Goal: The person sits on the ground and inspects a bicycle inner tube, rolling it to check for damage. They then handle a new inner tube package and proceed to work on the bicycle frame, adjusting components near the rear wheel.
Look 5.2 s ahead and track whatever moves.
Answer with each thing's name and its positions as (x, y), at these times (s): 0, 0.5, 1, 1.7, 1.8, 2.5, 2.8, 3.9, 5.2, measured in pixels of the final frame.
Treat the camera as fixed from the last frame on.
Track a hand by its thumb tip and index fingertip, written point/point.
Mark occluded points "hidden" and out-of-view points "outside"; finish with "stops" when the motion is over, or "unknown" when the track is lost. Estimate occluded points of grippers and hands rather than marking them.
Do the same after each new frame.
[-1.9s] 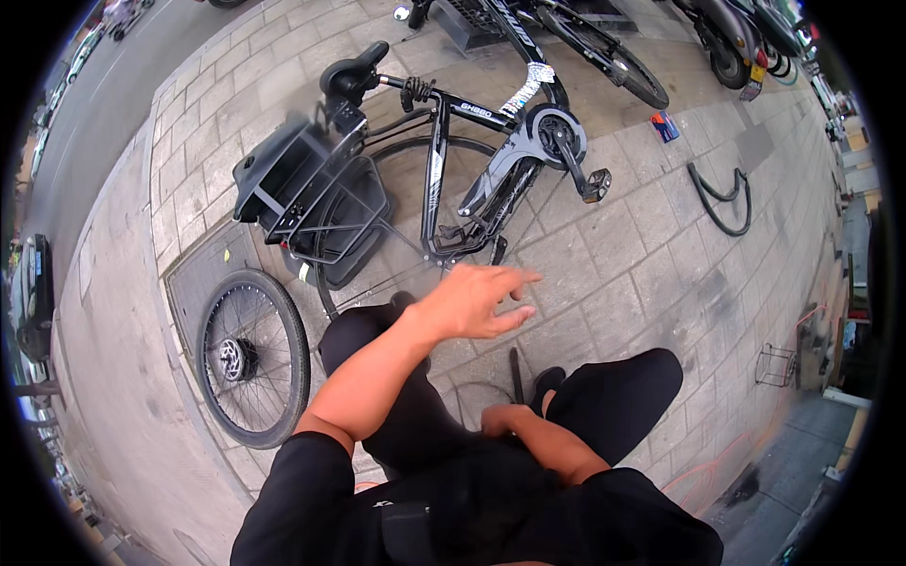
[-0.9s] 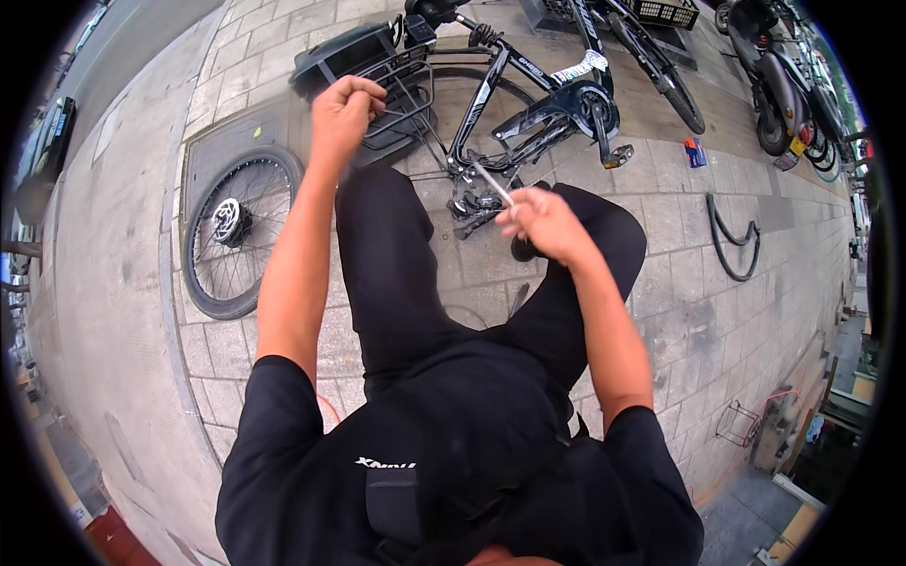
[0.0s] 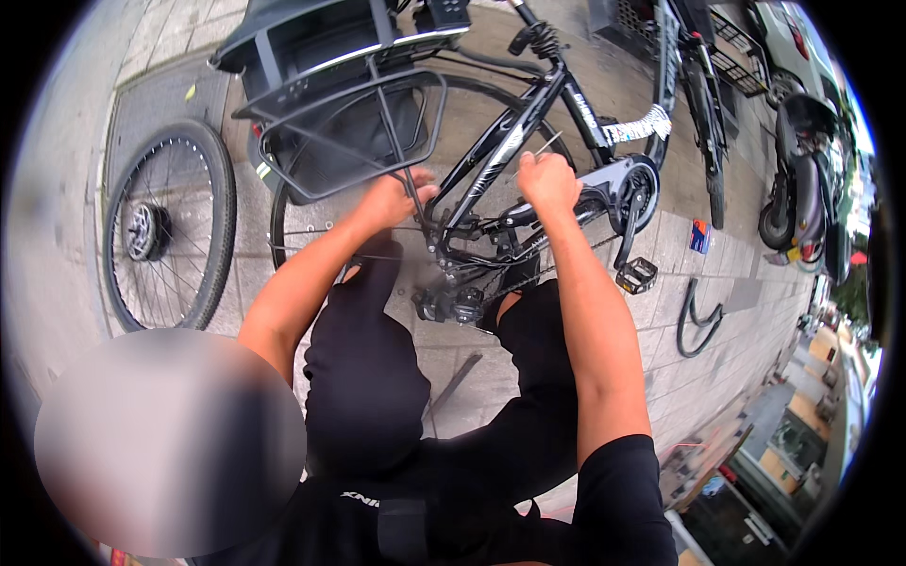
long silver hex key: hidden (499, 173) (501, 152) (513, 138) (514, 137) (516, 141) (517, 140) (519, 144) hidden
small silver wrench: (542, 147) hidden hidden hidden hidden hidden hidden hidden (560, 143)
left hand: (436, 191)/(431, 182) (499, 178)/(504, 182) (494, 169)/(494, 161) (502, 173)/(499, 171) (503, 174)/(500, 171) (502, 164)/(505, 169) (506, 158)/(508, 182) (506, 161)/(511, 186) (507, 173)/(515, 178)
right hand: (527, 159)/(532, 171) (516, 163)/(511, 165) (515, 146)/(511, 153) (525, 143)/(516, 151) (526, 144)/(518, 151) (526, 142)/(519, 149) (524, 142)/(517, 148) (526, 163)/(516, 162) (543, 154)/(538, 159)

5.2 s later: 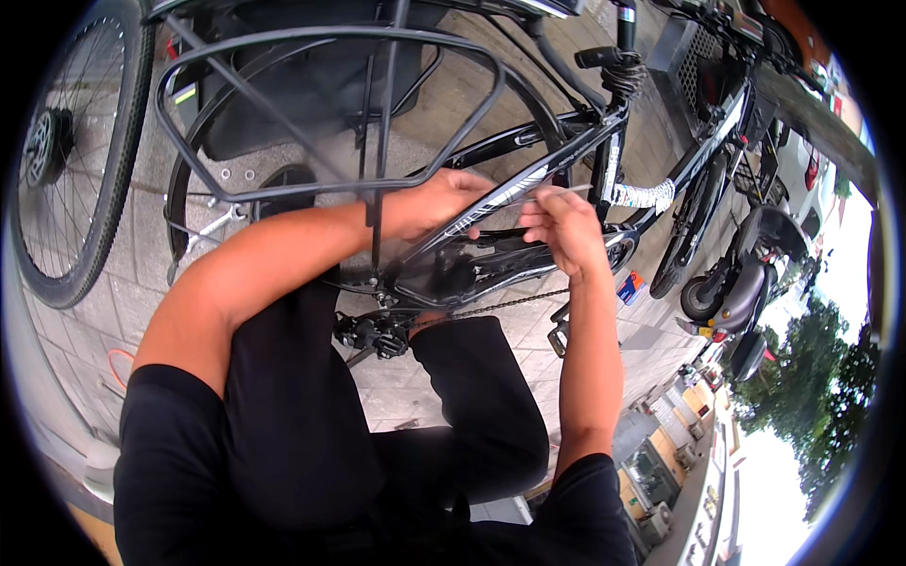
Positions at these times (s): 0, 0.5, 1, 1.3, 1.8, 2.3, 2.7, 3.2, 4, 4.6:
small silver wrench: (569, 190) (581, 186) (587, 183) (585, 185) (584, 185) (583, 187) (583, 187) (602, 204) (606, 208) (607, 222)
left hand: (494, 197)/(498, 202) (483, 190)/(477, 196) (485, 182)/(472, 199) (484, 181)/(472, 200) (485, 190)/(475, 205) (486, 194)/(479, 207) (485, 197)/(480, 207) (485, 193)/(481, 205) (482, 221)/(486, 211) (482, 213)/(485, 209)
right hand: (545, 193)/(534, 192) (592, 193)/(586, 183) (596, 190)/(591, 187) (593, 192)/(588, 189) (593, 192)/(588, 190) (588, 191)/(584, 188) (586, 191)/(584, 190) (592, 187)/(590, 184) (590, 184)/(591, 182) (599, 201)/(592, 197)

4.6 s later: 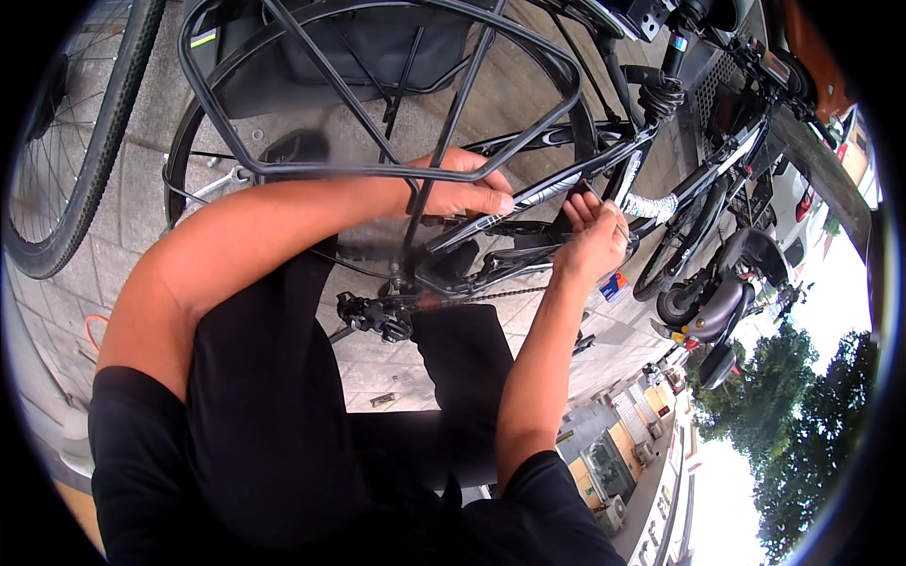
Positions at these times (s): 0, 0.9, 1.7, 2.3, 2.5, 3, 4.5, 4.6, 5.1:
small silver wrench: (619, 228) (620, 155) (624, 152) (624, 150) (622, 154) (625, 156) hidden hidden (524, 112)
left hand: (509, 207)/(507, 200) (513, 180)/(499, 185) (515, 188)/(502, 192) (514, 193)/(506, 197) (514, 193)/(505, 196) (513, 196)/(506, 200) (508, 174)/(501, 180) (508, 173)/(501, 179) (482, 171)/(465, 177)
right hand: (614, 207)/(607, 201) (615, 159)/(617, 158) (614, 153)/(616, 151) (611, 150)/(612, 149) (613, 154)/(614, 151) (614, 155)/(614, 151) (543, 137)/(553, 127) (537, 130)/(547, 123) (510, 125)/(527, 143)

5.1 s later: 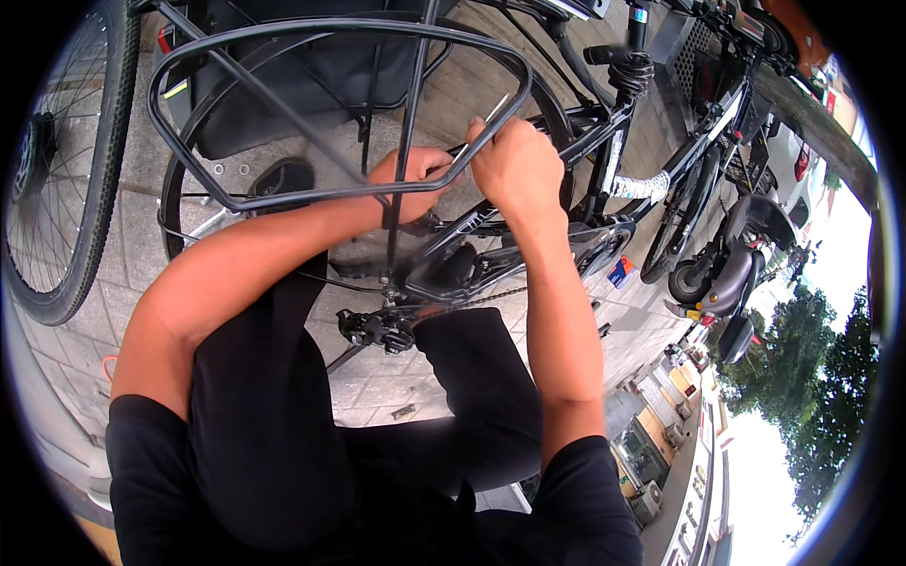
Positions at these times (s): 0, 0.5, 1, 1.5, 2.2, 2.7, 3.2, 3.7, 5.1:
long silver hex key: (456, 149) (515, 167) (523, 159) (525, 163) (513, 163) (506, 162) hidden hidden (494, 163)
left hand: (462, 175)/(447, 183) (487, 187)/(470, 188) (500, 180)/(491, 188) (501, 188)/(492, 192) (499, 177)/(488, 190) (498, 165)/(492, 190) (490, 199)/(481, 183) (464, 189)/(469, 175) (462, 186)/(470, 173)
right hand: (481, 126)/(503, 141) (525, 177)/(524, 187) (543, 153)/(531, 153) (543, 151)/(528, 153) (537, 148)/(524, 147) (533, 151)/(521, 143) (524, 150)/(514, 142) (522, 149)/(513, 142) (528, 155)/(515, 144)

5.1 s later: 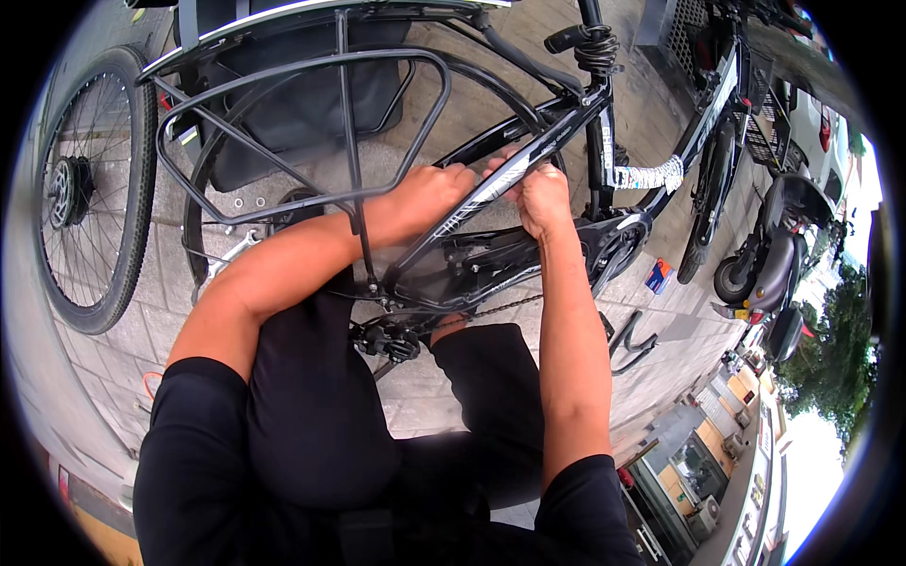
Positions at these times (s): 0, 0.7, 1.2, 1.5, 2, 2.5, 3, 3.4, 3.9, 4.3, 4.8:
long silver hex key: (486, 173) (506, 150) (499, 174) (504, 170) (496, 181) (481, 177) (498, 172) (502, 165) (498, 174) (494, 177) hidden
left hand: (457, 199)/(464, 185) (481, 155)/(480, 182) (482, 213)/(477, 196) (479, 203)/(478, 188) (488, 193)/(483, 213) (471, 197)/(466, 185) (485, 181)/(487, 208) (484, 197)/(476, 196) (480, 195)/(482, 194) (481, 179)/(473, 200) (482, 194)/(479, 209)

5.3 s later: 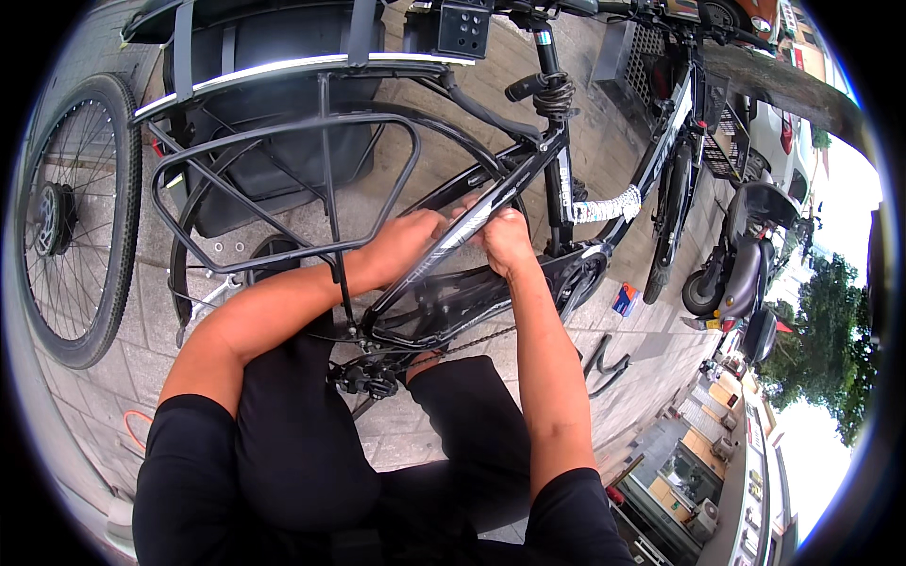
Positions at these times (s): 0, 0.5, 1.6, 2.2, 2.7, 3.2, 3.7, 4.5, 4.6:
left hand: (442, 248)/(443, 228) (440, 230)/(444, 230) (437, 244)/(439, 244) (434, 222)/(435, 241) (420, 225)/(423, 235) (425, 238)/(422, 228) (429, 229)/(431, 237) (444, 234)/(444, 252) (445, 240)/(439, 246)
right hand: (477, 212)/(467, 202) (473, 209)/(464, 203) (472, 211)/(460, 205) (468, 215)/(455, 209) (459, 216)/(443, 207) (461, 217)/(447, 208) (467, 220)/(450, 214) (467, 214)/(454, 207) (467, 214)/(457, 208)

